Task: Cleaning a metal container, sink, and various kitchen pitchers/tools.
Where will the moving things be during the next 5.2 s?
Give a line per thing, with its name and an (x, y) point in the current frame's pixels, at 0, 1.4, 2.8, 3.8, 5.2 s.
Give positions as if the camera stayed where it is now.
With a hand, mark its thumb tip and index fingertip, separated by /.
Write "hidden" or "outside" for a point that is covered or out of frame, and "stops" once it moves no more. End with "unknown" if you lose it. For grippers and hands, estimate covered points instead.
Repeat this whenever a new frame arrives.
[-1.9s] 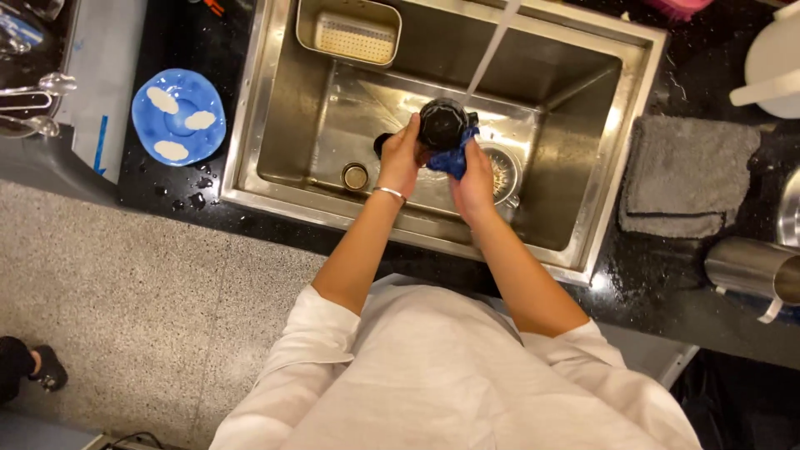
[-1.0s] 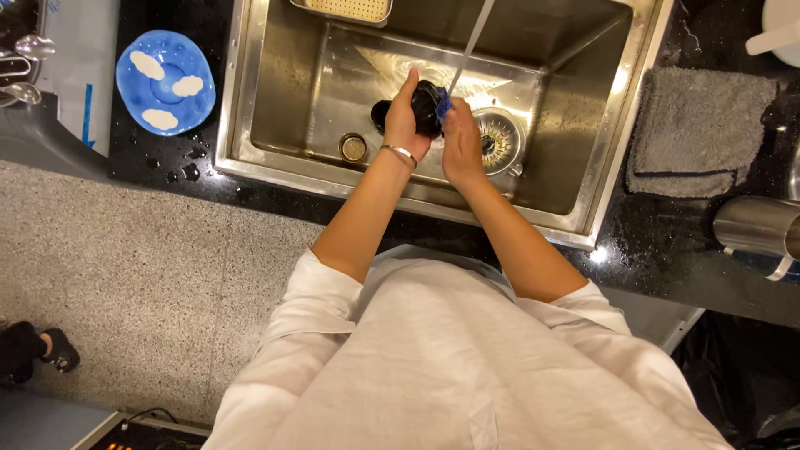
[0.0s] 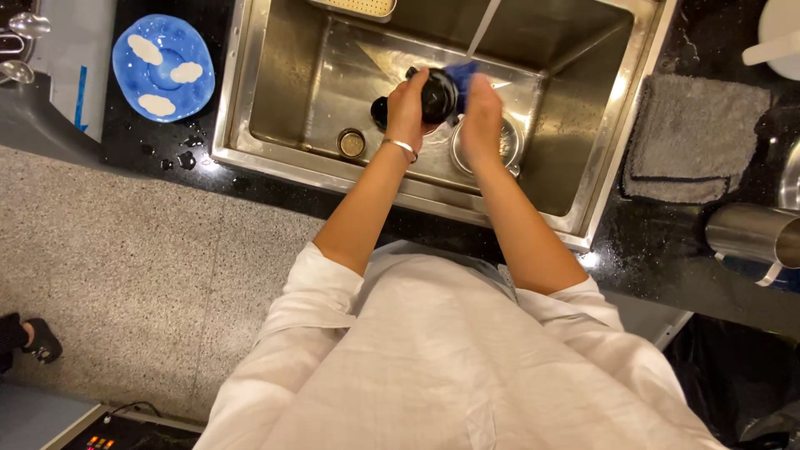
black ridged stopper lid: (435, 96) (435, 83) (441, 72) (488, 74) (440, 81)
blue scrubbing cloth: (461, 80) (464, 96) (470, 80) (500, 137) (484, 147)
left hand: (422, 67)/(431, 79) (422, 66)/(431, 71) (452, 100)/(427, 53) (496, 44)/(494, 58) (418, 60)/(453, 69)
right hand: (472, 77)/(455, 86) (457, 98)/(468, 79) (483, 65)/(462, 75) (507, 126)/(497, 133) (478, 144)/(481, 158)

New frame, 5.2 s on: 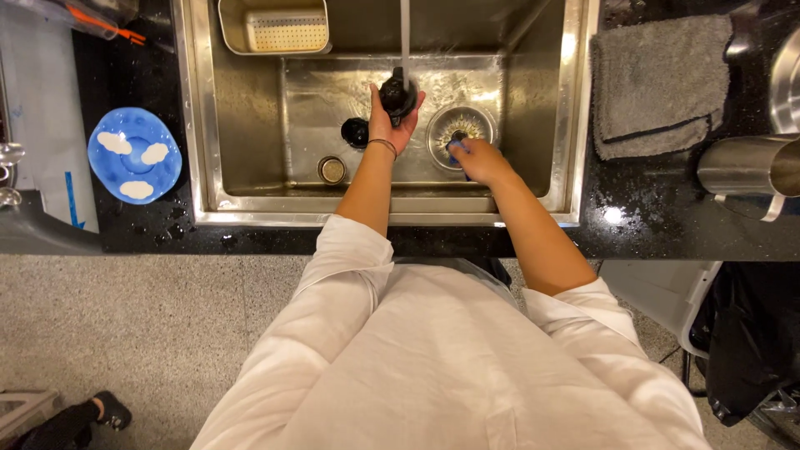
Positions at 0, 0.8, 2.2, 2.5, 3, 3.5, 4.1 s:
black ridged stopper lid: (398, 96) (416, 96) (420, 99) (434, 82) (435, 95) (410, 106) (421, 62)
left hand: (371, 83)/(407, 81) (394, 75)/(424, 81) (410, 100)/(415, 88) (425, 110)/(426, 104) (422, 117)/(423, 118) (404, 117)/(403, 115) (410, 33)/(414, 46)
right hand: (450, 148)/(458, 159) (459, 146)/(465, 137) (455, 156)/(462, 152) stops

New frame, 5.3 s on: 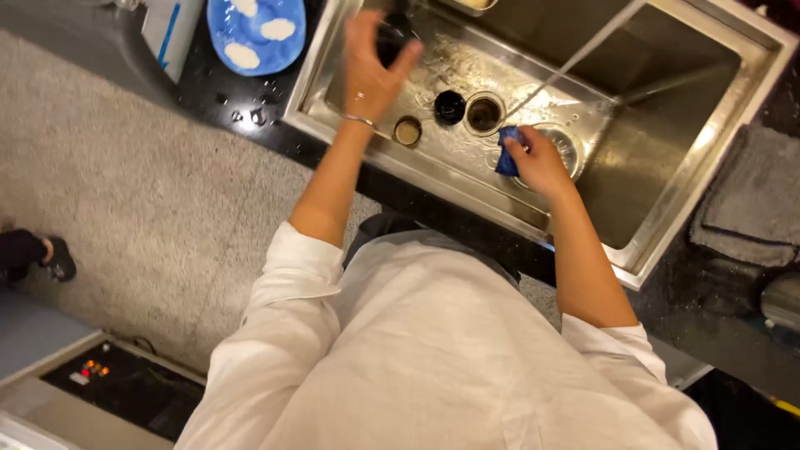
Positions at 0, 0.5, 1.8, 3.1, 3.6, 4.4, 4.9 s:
black ridged stopper lid: (392, 41) (260, 17) (271, 23) stops
smooth black cup cap: (449, 108) (449, 108) (552, 99) (528, 115) (529, 121) (522, 143) (542, 120)
blue scrubbing cloth: (509, 150) (486, 131) (597, 179) (603, 187) (598, 151) (547, 125) (536, 145)
left hand: (417, 50)/(390, 11) outside (566, 87)/(550, 78) (536, 79)/(532, 116) (544, 100)/(536, 98) (523, 103)/(527, 135) (532, 97)/(540, 99)
right hand: (505, 142)/(512, 135) (485, 120)/(489, 116) (585, 178)/(600, 166) (614, 180)/(624, 167) (603, 145)/(606, 137) (561, 126)/(561, 122) (550, 125)/(546, 135)

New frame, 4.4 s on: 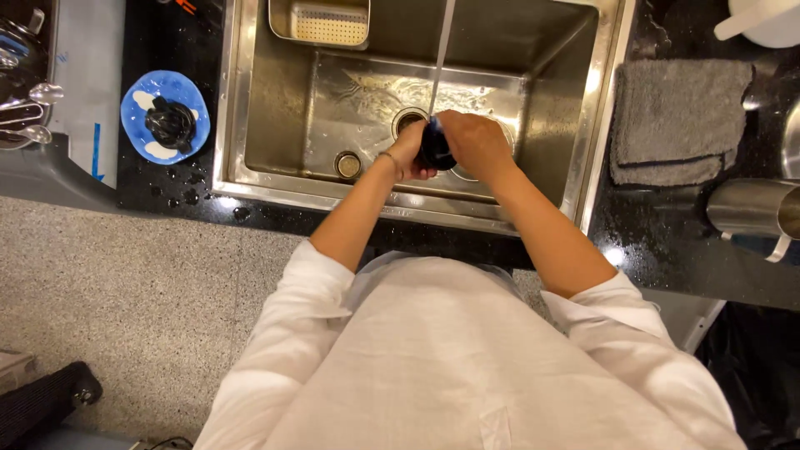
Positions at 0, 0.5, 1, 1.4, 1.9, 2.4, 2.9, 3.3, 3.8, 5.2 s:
smooth black cup cap: (435, 148) (433, 123) (423, 84) (441, 124) (425, 103) (444, 97) (455, 114) (435, 79) (440, 96) (428, 107)
blue scrubbing cloth: (436, 126) (447, 145) (467, 92) (434, 98) (522, 79) (435, 123) (461, 134) (478, 142) (483, 148) (482, 156)
left hand: (424, 113)/(438, 139) (417, 106)/(428, 106) (396, 63)/(421, 75) (430, 86)/(451, 125) (412, 77)/(438, 103) (431, 71)/(451, 73) (447, 92)/(458, 102) (433, 42)/(436, 60) (434, 66)/(443, 75) (409, 80)/(427, 96)
right hand: (448, 123)/(447, 120) (451, 124)/(452, 134) (474, 77)/(464, 81) (449, 95)/(441, 79) (528, 75)/(527, 62) (446, 125)/(443, 114) (461, 120)/(459, 120) (474, 144)/(472, 133) (485, 151)/(486, 143) (483, 157)/(483, 150)

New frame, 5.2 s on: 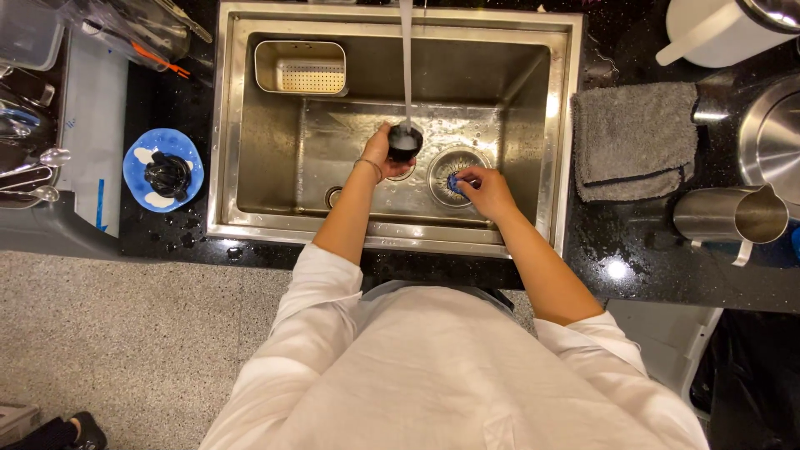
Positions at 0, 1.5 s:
smooth black cup cap: (404, 141) (416, 114)
left hand: (385, 119)/(403, 131) (392, 99)/(421, 107)

